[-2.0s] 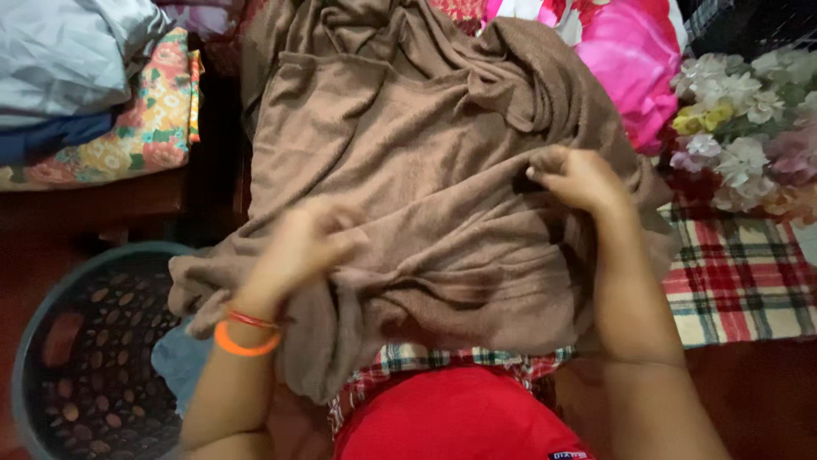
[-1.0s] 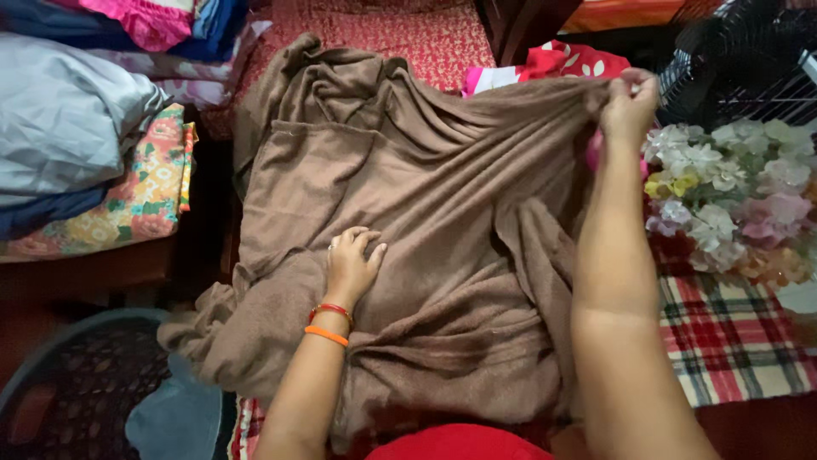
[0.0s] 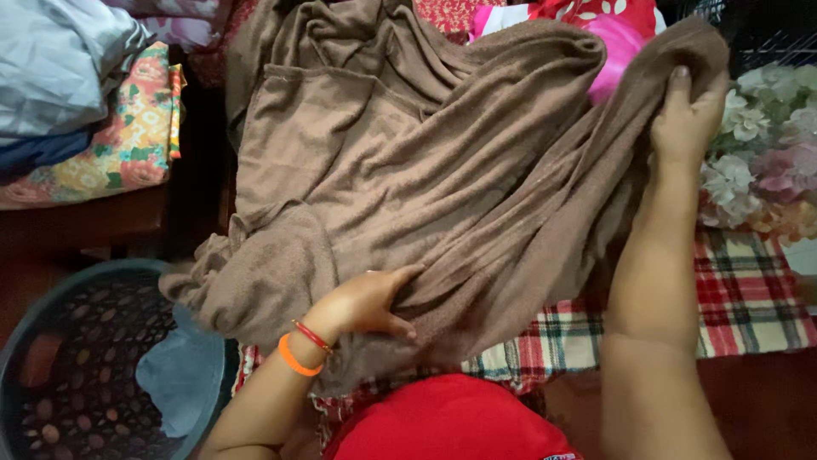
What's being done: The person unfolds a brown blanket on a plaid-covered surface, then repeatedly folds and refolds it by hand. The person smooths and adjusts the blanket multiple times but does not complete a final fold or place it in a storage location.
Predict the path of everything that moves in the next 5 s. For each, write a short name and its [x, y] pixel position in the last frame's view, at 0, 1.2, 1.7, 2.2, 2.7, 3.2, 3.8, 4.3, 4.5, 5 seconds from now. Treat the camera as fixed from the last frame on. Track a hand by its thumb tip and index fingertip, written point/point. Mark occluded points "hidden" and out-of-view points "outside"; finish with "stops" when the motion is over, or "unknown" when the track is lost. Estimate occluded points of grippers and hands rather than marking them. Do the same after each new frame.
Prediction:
brown blanket: [421, 192] [424, 196] [428, 192] [421, 183] [426, 189] [410, 176] [411, 165] [406, 197] [410, 196] [416, 201]
left hand: [412, 335]/[422, 264] [446, 290]/[432, 283] [451, 295]/[454, 280] [467, 317]/[464, 311] [407, 284]/[396, 269] [312, 198]/[304, 188] [429, 277]/[440, 240] [473, 377]/[489, 349] [436, 265]/[441, 254] [339, 120]/[348, 86]
right hand: [677, 66]/[696, 48] [738, 43]/[756, 26] outside [773, 69]/[791, 60] [767, 62]/[788, 48] [562, 107]/[578, 102] [557, 97]/[568, 97] [562, 85]/[578, 86] [553, 91]/[571, 89] [582, 83]/[595, 81]

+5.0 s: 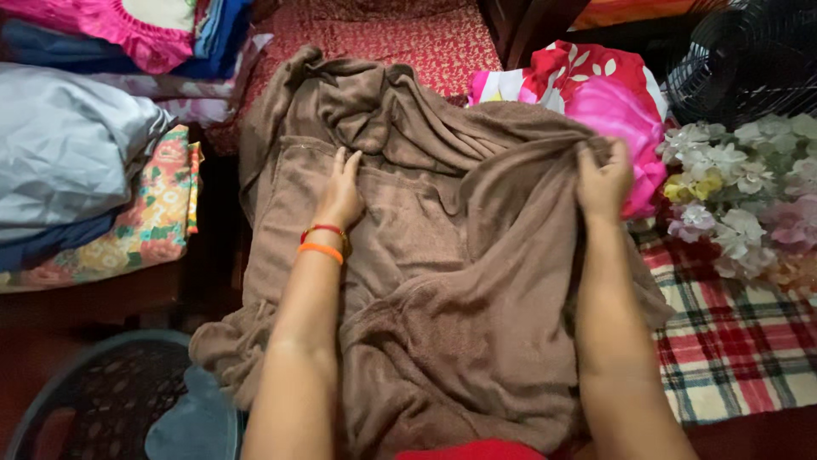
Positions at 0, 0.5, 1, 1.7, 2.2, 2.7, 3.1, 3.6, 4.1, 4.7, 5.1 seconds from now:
brown blanket: [428, 262] [446, 254] [438, 250] [432, 254] [438, 257] [436, 262] [449, 268] stops
left hand: [351, 189]/[359, 158] [266, 165]/[266, 155] [292, 195]/[261, 164] [250, 201]/[237, 216] [287, 248]/[262, 248] [231, 274]/[237, 273] [258, 295]/[239, 276] [274, 227]/[273, 221] [295, 212]/[284, 206] [252, 269]/[245, 264] [242, 245]/[236, 231]
right hand: [582, 143]/[594, 141] [638, 136]/[657, 131] [587, 130]/[624, 105] [590, 132]/[611, 116] [588, 134]/[624, 92] [469, 179]/[468, 157] [461, 172]/[461, 160] [441, 182]/[435, 166] [431, 181]/[432, 170] [439, 179]/[433, 175] [409, 155]/[412, 137]

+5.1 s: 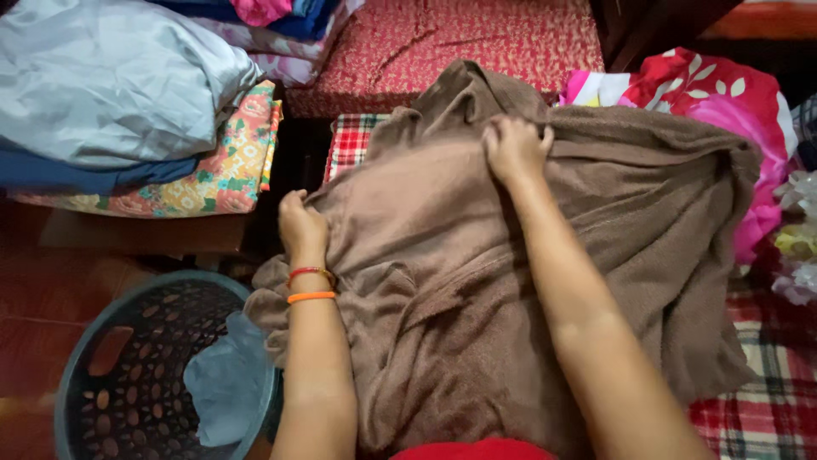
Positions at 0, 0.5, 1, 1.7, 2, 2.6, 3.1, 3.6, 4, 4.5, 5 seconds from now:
brown blanket: [517, 268] [523, 263] [524, 253] [522, 259] [519, 260] [505, 256] [511, 275] [496, 279] [493, 275] [500, 270] [498, 281]
left hand: [308, 206]/[304, 192] [355, 215]/[362, 201] [329, 224]/[332, 220] [344, 191]/[326, 197] [366, 205]/[357, 198] [170, 273]/[162, 272] [298, 230]/[278, 221] [377, 231]/[366, 225] [362, 230]/[351, 221] [335, 189]/[328, 188] [337, 202]/[329, 194]
right hand: [490, 141]/[497, 122] [396, 188]/[375, 171] [439, 197]/[429, 191] [423, 205]/[419, 193] [431, 207]/[419, 188] [500, 163]/[494, 130] [557, 149]/[560, 125] [700, 157]/[731, 117] [738, 126]/[750, 107] [735, 102]/[737, 77] [735, 121]/[748, 113]

